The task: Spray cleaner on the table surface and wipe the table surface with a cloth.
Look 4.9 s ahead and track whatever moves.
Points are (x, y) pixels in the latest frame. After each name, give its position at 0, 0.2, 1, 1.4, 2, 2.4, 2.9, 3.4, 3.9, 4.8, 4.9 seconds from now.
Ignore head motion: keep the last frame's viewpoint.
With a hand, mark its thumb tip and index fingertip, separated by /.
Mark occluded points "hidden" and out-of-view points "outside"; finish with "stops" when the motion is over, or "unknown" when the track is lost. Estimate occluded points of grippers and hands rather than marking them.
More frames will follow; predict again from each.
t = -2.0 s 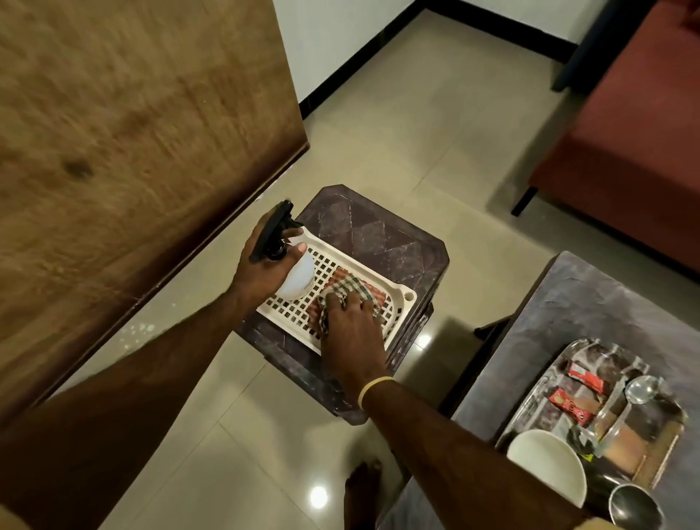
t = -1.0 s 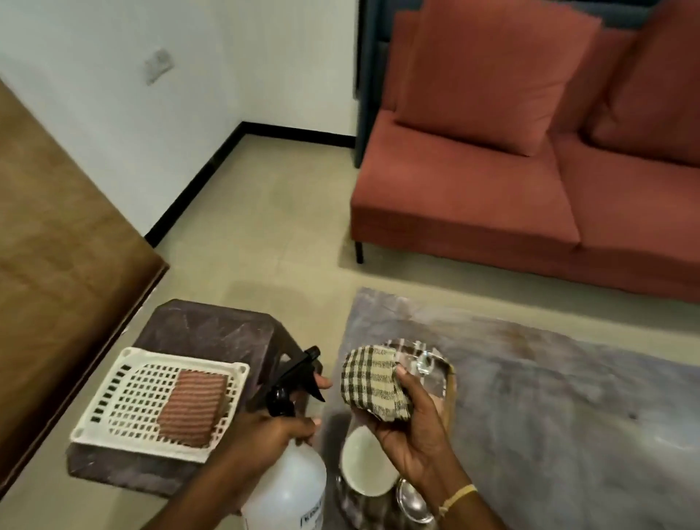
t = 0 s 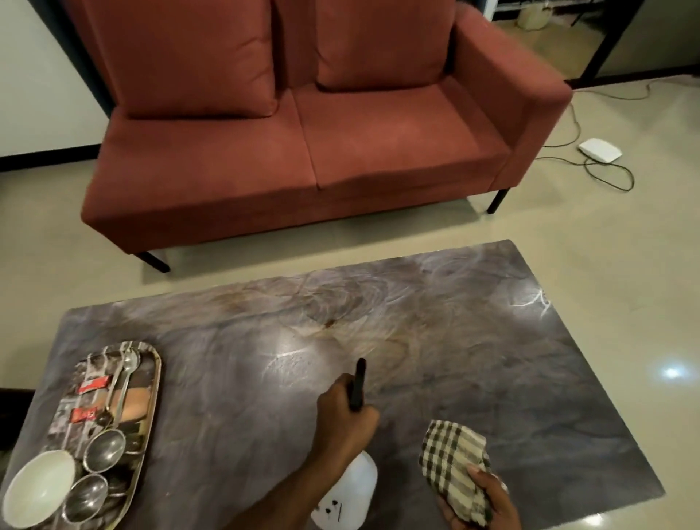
white spray bottle with black trigger: (351, 475) (387, 448) (481, 395) (497, 388) (519, 366) (522, 344) (510, 347) (486, 339) (472, 331) stops
checked cloth: (457, 464) (471, 425) (559, 347) (563, 338) (570, 342) (573, 345) (565, 301) (510, 272) (515, 258) (475, 252) (479, 264)
left hand: (364, 411)/(365, 403) (400, 377)/(397, 376) (478, 331)/(471, 340) (500, 326)/(492, 332) (534, 307)/(517, 313) (542, 284)/(519, 291) (522, 289)/(511, 295) (506, 289)/(494, 295) (494, 282)/(480, 287) (479, 275)/(472, 285) (477, 276)/(468, 286)
right hand: (463, 466)/(450, 433) (478, 426)/(466, 401) (567, 345)/(550, 334) (570, 336)/(557, 328) (576, 340)/(564, 332) (581, 342)/(568, 334) (562, 303)/(567, 290) (519, 287)/(509, 274) (522, 276)/(509, 262) (487, 262)/(473, 254) (498, 270)/(482, 262)

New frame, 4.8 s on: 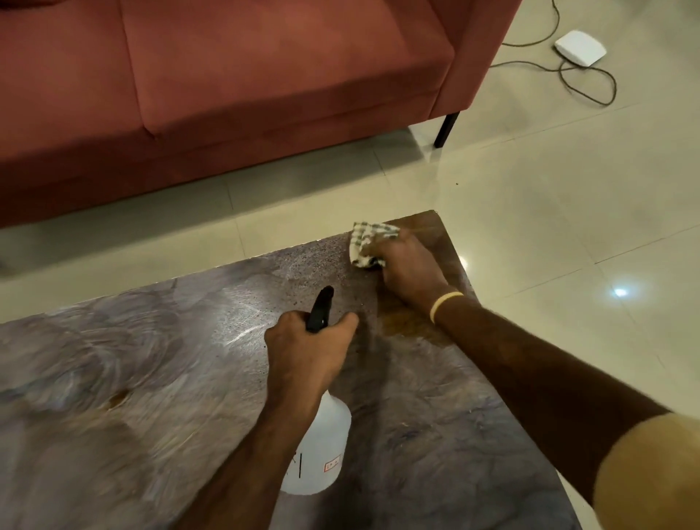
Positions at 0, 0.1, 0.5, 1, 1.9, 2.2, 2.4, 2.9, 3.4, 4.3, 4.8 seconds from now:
white spray bottle with black trigger: (323, 426) (313, 433) (293, 476) (239, 517) outside outside outside outside outside outside outside
checked cloth: (371, 244) (375, 264) (347, 275) (358, 246) (281, 257) (301, 340) (322, 284) (326, 310) (368, 368) (463, 314) (480, 393)
left hand: (348, 312)/(331, 338) (343, 316)/(324, 340) (325, 352)/(306, 362) (272, 380)/(254, 397) (231, 420)/(214, 430) (217, 424)/(204, 437) (224, 422)/(210, 432) (251, 437)/(239, 451) (322, 446)/(311, 449) (424, 446)/(405, 453) (463, 509)/(447, 528)
right hand: (389, 260)/(368, 246) (404, 274)/(380, 260) (376, 290)/(353, 273) (380, 260)/(365, 245) (295, 270)/(278, 253) (335, 361)/(302, 345) (338, 312)/(322, 289) (338, 354)/(324, 331) (373, 416)/(360, 384) (479, 348)/(463, 329) (500, 433)/(476, 406)

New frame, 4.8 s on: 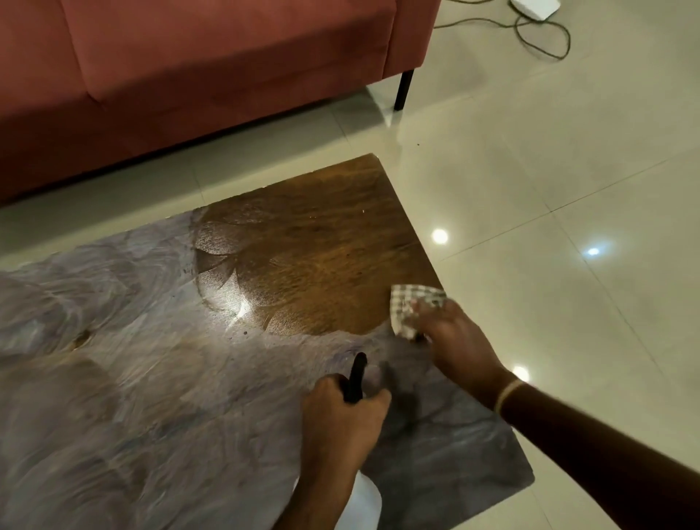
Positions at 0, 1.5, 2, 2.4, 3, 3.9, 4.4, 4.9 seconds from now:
white spray bottle with black trigger: (361, 495) outside outside outside outside outside outside outside
checked cloth: (413, 307) (383, 373) (448, 466) (440, 451) (489, 418) (461, 409) (362, 455) (330, 469)
left hand: (382, 384)/(367, 397) (362, 425)/(349, 438) (334, 526)/outside outside outside outside outside outside
right hand: (431, 339)/(409, 318) (406, 409)/(386, 382) (454, 489)/(429, 466) (456, 480)/(436, 455) (497, 446)/(478, 414) (458, 451)/(442, 422) (380, 496)/(362, 472) outside/(329, 513)

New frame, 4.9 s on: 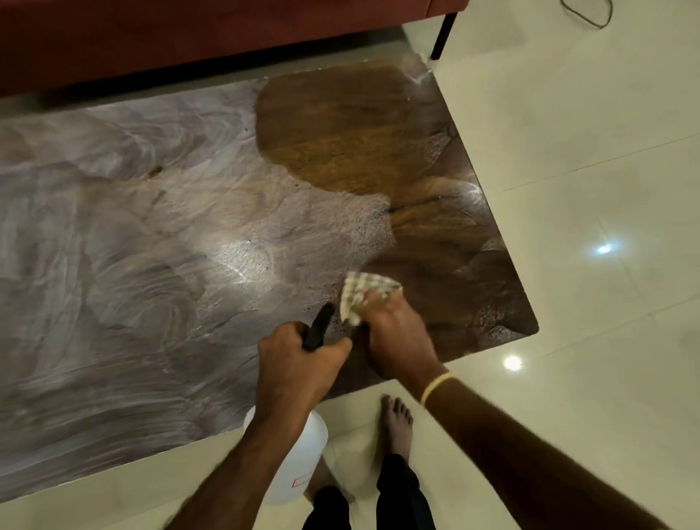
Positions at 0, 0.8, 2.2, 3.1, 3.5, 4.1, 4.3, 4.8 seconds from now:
white spray bottle with black trigger: (299, 445) (314, 457) (275, 371) (198, 393) (203, 363) (217, 320) (218, 299) (210, 279)
checked cloth: (364, 294) (448, 324) (329, 228) (327, 183) (315, 193) (291, 138) (249, 215) (250, 186)
left hand: (347, 334)/(328, 357) (357, 345)/(342, 361) (297, 267)/(286, 289) (238, 279)/(223, 300) (232, 256)/(218, 278) (231, 231)/(219, 251) (231, 212)/(222, 232) (209, 195)/(199, 204)
right hand: (375, 342)/(360, 329) (473, 359)/(452, 337) (348, 265)/(331, 251) (340, 200)/(327, 186) (339, 211)/(317, 199) (304, 155)/(291, 145) (268, 238)/(250, 231) (283, 191)/(258, 189)

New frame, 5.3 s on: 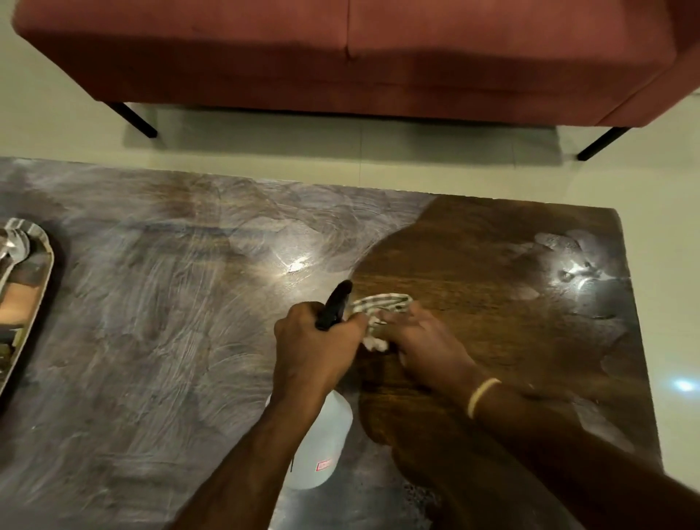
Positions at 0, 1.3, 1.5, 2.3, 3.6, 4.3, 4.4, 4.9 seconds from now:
white spray bottle with black trigger: (323, 426) (301, 375) (283, 379) (250, 397) (255, 472) outside outside outside
checked cloth: (380, 315) (353, 213) (382, 227) (316, 274) (319, 314) (415, 422) (402, 374) (385, 334)
left hand: (360, 310)/(344, 324) (330, 274)/(317, 295) (320, 279)/(306, 295) (298, 292)/(282, 309) (300, 359)/(287, 372) (318, 457)/(303, 475) (316, 465)/(301, 483) (289, 504)/outside
right hand: (393, 345)/(371, 330) (363, 242)/(351, 229) (402, 234)/(381, 221) (337, 303)/(319, 292) (327, 349)/(310, 331) (425, 443)/(403, 414) (413, 404)/(399, 376) (387, 355)/(375, 328)

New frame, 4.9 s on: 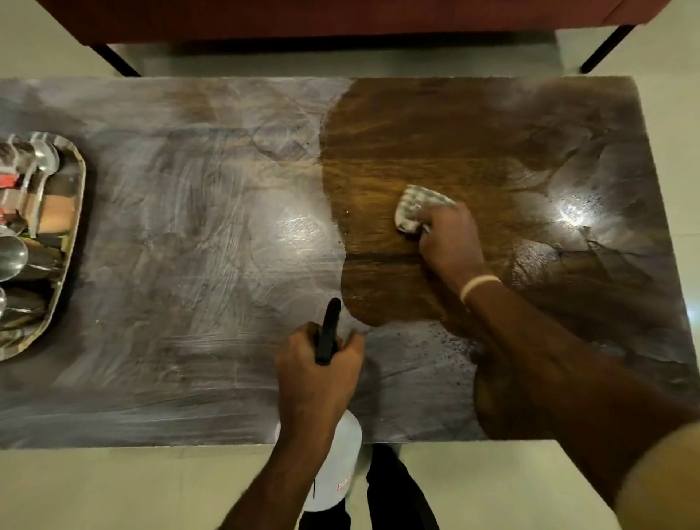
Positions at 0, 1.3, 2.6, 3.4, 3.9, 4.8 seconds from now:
white spray bottle with black trigger: (336, 448) outside outside outside outside outside
checked cloth: (419, 208) (410, 380) (505, 359) (376, 415) (337, 430) (340, 321)
left hand: (358, 330)/(344, 353) (379, 404)/(364, 423) (384, 498)/(364, 509) (353, 480)/(336, 499) (336, 484)/(321, 497) (287, 471)/(275, 498)
right hand: (423, 227)/(409, 206) (412, 422)/(395, 396) (501, 387)/(488, 357) (406, 462)/(379, 437) (341, 469)/(322, 450) (347, 363)/(326, 339)

